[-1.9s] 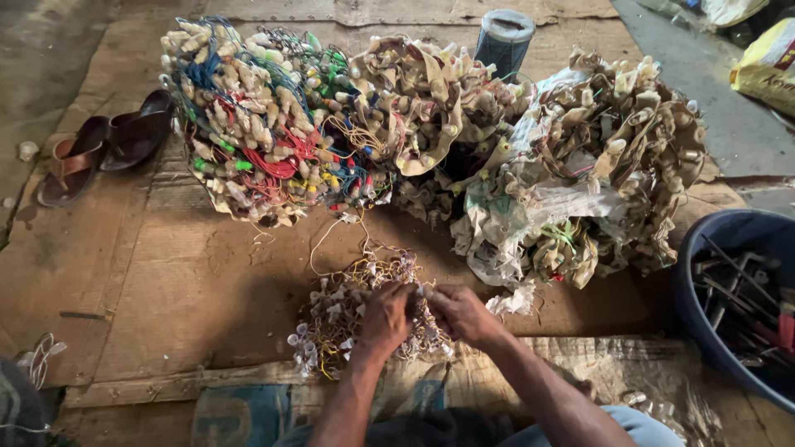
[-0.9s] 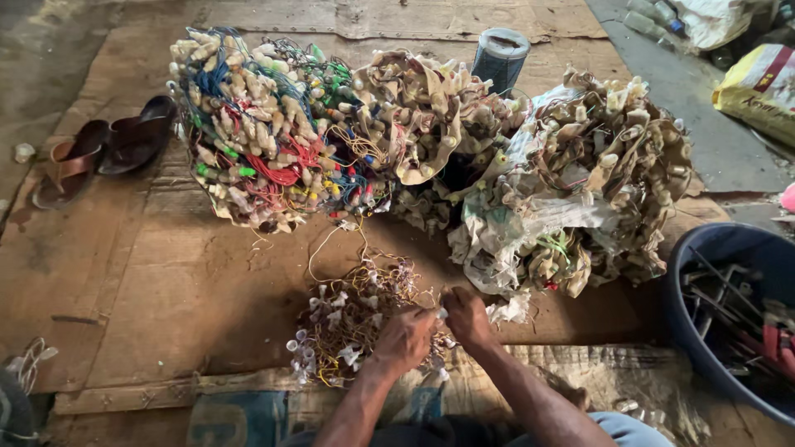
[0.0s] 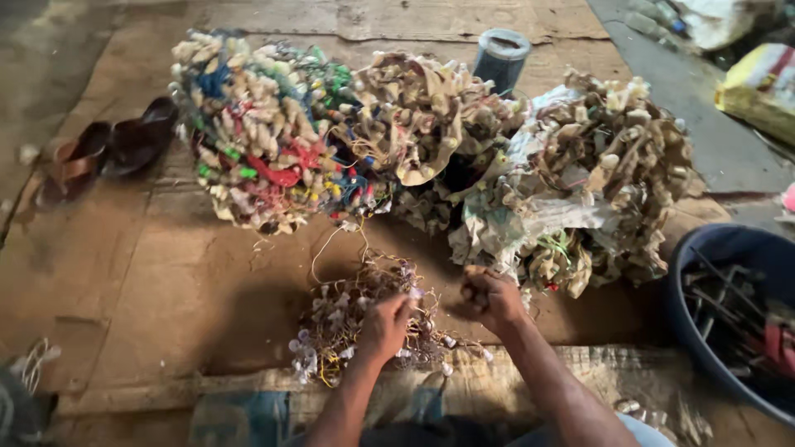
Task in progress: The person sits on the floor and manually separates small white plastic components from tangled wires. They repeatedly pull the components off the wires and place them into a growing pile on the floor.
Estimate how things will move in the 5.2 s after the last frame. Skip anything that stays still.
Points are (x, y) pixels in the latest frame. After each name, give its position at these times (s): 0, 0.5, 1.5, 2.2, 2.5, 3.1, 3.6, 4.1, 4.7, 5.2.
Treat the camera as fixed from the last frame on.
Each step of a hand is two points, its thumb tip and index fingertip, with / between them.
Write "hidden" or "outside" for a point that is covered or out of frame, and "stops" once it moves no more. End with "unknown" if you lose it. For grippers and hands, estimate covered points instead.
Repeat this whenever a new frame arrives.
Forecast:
left hand: (415, 304)/(413, 304) (345, 267)/(356, 270) (335, 267)/(343, 267) (341, 266)/(348, 267) (339, 265)/(346, 266) (333, 264)/(340, 264) (425, 307)/(418, 295) (421, 311)/(424, 290) (416, 307)/(414, 307) (419, 303)/(416, 304)
right hand: (477, 273)/(473, 275) (504, 281)/(506, 299) (450, 309)/(458, 281) (419, 320)/(418, 302) (444, 298)/(448, 281) (427, 316)/(415, 317) (438, 298)/(427, 307) (432, 298)/(431, 290) (430, 293)/(427, 297) (437, 296)/(437, 287)

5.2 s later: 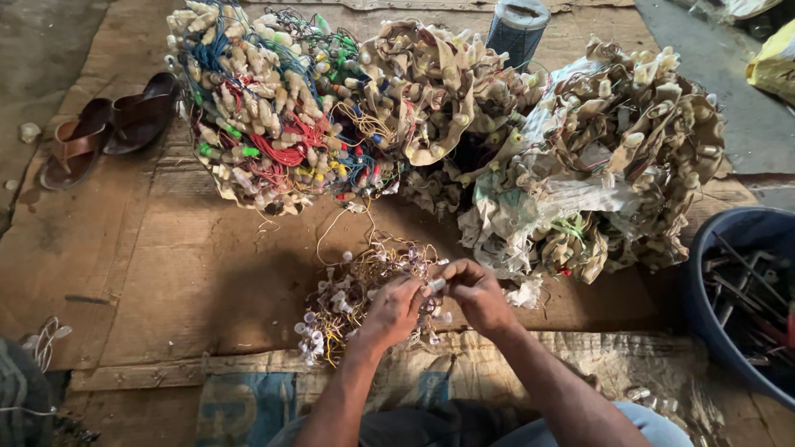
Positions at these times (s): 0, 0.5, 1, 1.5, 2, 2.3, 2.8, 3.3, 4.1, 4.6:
left hand: (427, 290)/(424, 291) (426, 293)/(421, 288) (418, 287)/(420, 279) (421, 292)/(423, 273) (413, 290)/(419, 279) (401, 288)/(407, 278) (377, 262)/(369, 272) (383, 263)/(372, 271) (407, 295)/(414, 284) (402, 290)/(407, 282)
right hand: (446, 283)/(446, 274) (451, 282)/(446, 271) (439, 282)/(433, 275) (432, 287)/(431, 276) (433, 289)/(442, 301) (427, 292)/(435, 305) (475, 282)/(469, 278) (421, 317)/(438, 299) (428, 282)/(421, 294) (441, 275)/(436, 288)

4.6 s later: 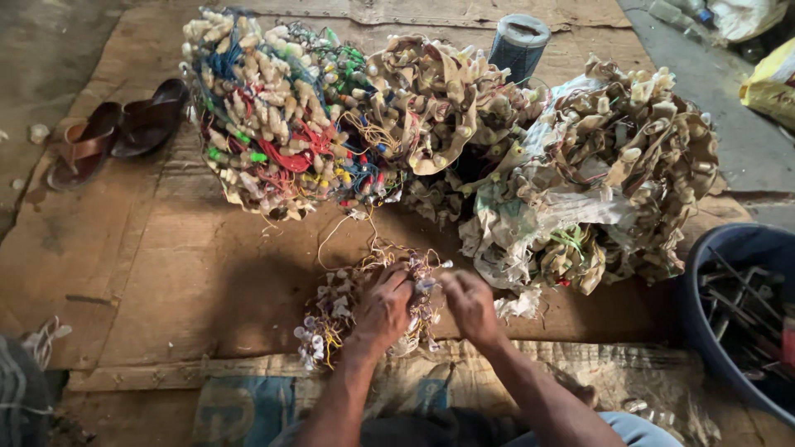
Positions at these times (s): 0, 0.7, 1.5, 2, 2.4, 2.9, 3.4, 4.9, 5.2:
left hand: (405, 295)/(410, 287) (411, 299)/(412, 297) (409, 286)/(385, 253) (419, 302)/(423, 293) (423, 305)/(433, 289) (418, 314)/(426, 309) (387, 269)/(380, 272) (416, 297)/(416, 290) (417, 297)/(416, 293)
right hand: (443, 280)/(439, 293) (520, 241)/(516, 251) (438, 299)/(439, 312) (448, 297)/(446, 305) (438, 304)/(431, 308) (441, 310)/(442, 319) (469, 293)/(465, 292) (427, 285)/(426, 295) (429, 287)/(425, 289)

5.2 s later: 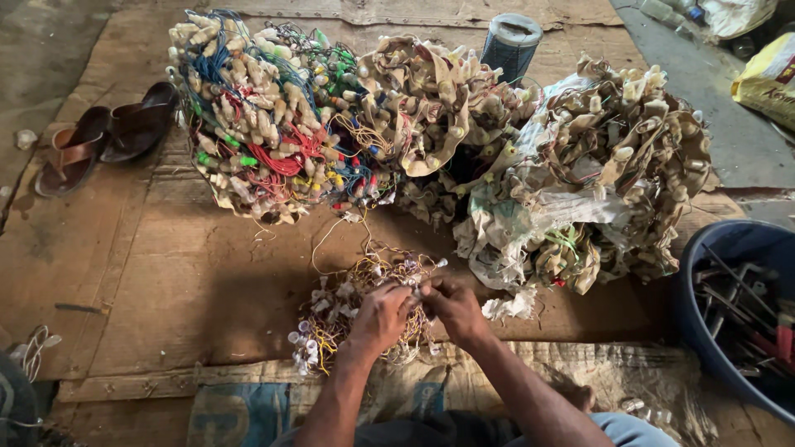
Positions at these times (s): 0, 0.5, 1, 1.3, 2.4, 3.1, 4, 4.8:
left hand: (412, 299)/(411, 295) (405, 302)/(411, 274) (407, 299)/(405, 279) (406, 304)/(405, 294) (405, 299)/(410, 292) (380, 281)/(379, 279) (382, 276)/(376, 276) (386, 286)/(375, 289)
right hand: (424, 289)/(420, 291) (421, 290)/(419, 296) (425, 289)/(418, 288) (427, 288)/(420, 286) (424, 288)/(428, 305) (417, 328)/(422, 348) (503, 302)/(497, 295) (440, 315)/(444, 306)

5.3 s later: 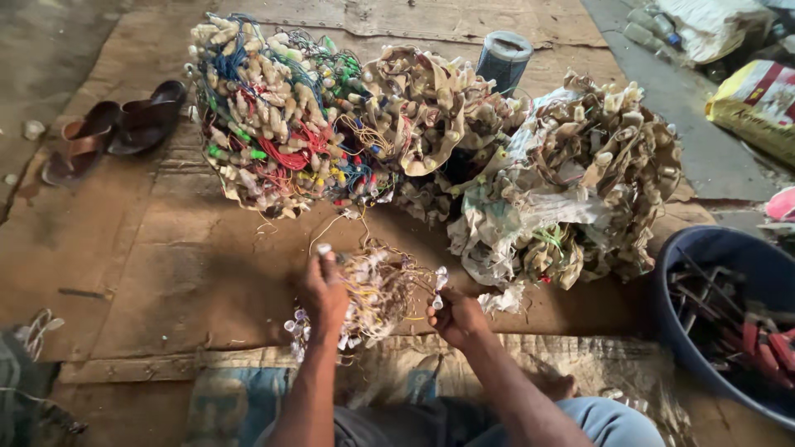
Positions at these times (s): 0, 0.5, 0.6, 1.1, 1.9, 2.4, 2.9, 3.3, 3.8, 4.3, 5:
small tangle of yellow wires with white plastic sockets: (363, 298) (374, 298) (368, 298) (373, 303) (365, 304) (364, 304) (365, 304) (365, 305) (365, 307) (354, 303) (350, 309)
left hand: (330, 254)/(332, 261) (388, 287)/(376, 265) (425, 315)/(427, 298) (418, 317)/(415, 302) (425, 302)/(426, 295) (423, 302)/(428, 302) (424, 310)/(427, 305) (419, 302)/(422, 290) (404, 304)/(406, 300) (383, 274)/(382, 281) (386, 275)/(385, 277)
right hand: (446, 287)/(437, 291) (431, 288)/(427, 294) (428, 288)/(423, 297) (434, 299)/(434, 301) (444, 293)/(437, 290) (443, 299)/(435, 288) (439, 303)/(434, 289) (436, 304)/(433, 298) (452, 299)/(455, 318) (546, 320)/(540, 319) (414, 302)/(405, 292)

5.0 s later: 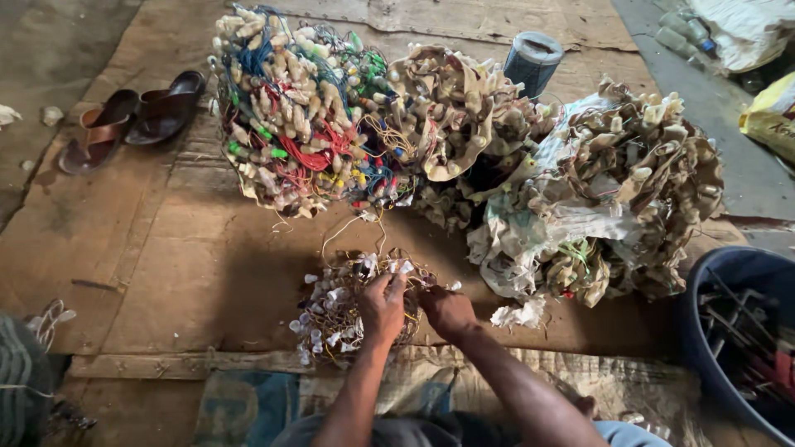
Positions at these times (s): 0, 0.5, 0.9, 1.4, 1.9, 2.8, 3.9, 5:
left hand: (401, 275)/(399, 278) (402, 276)/(397, 280) (403, 275)/(398, 282) (405, 299)/(402, 274) (429, 312)/(434, 309) (423, 315)/(431, 299) (425, 314)/(430, 308) (399, 273)/(401, 274)
right hand: (426, 303)/(417, 293) (430, 309)/(418, 295) (425, 309)/(420, 295) (434, 308)/(443, 302) (452, 305)/(454, 295) (443, 307)/(443, 308) (453, 292)/(446, 304) (564, 358)/(565, 360)

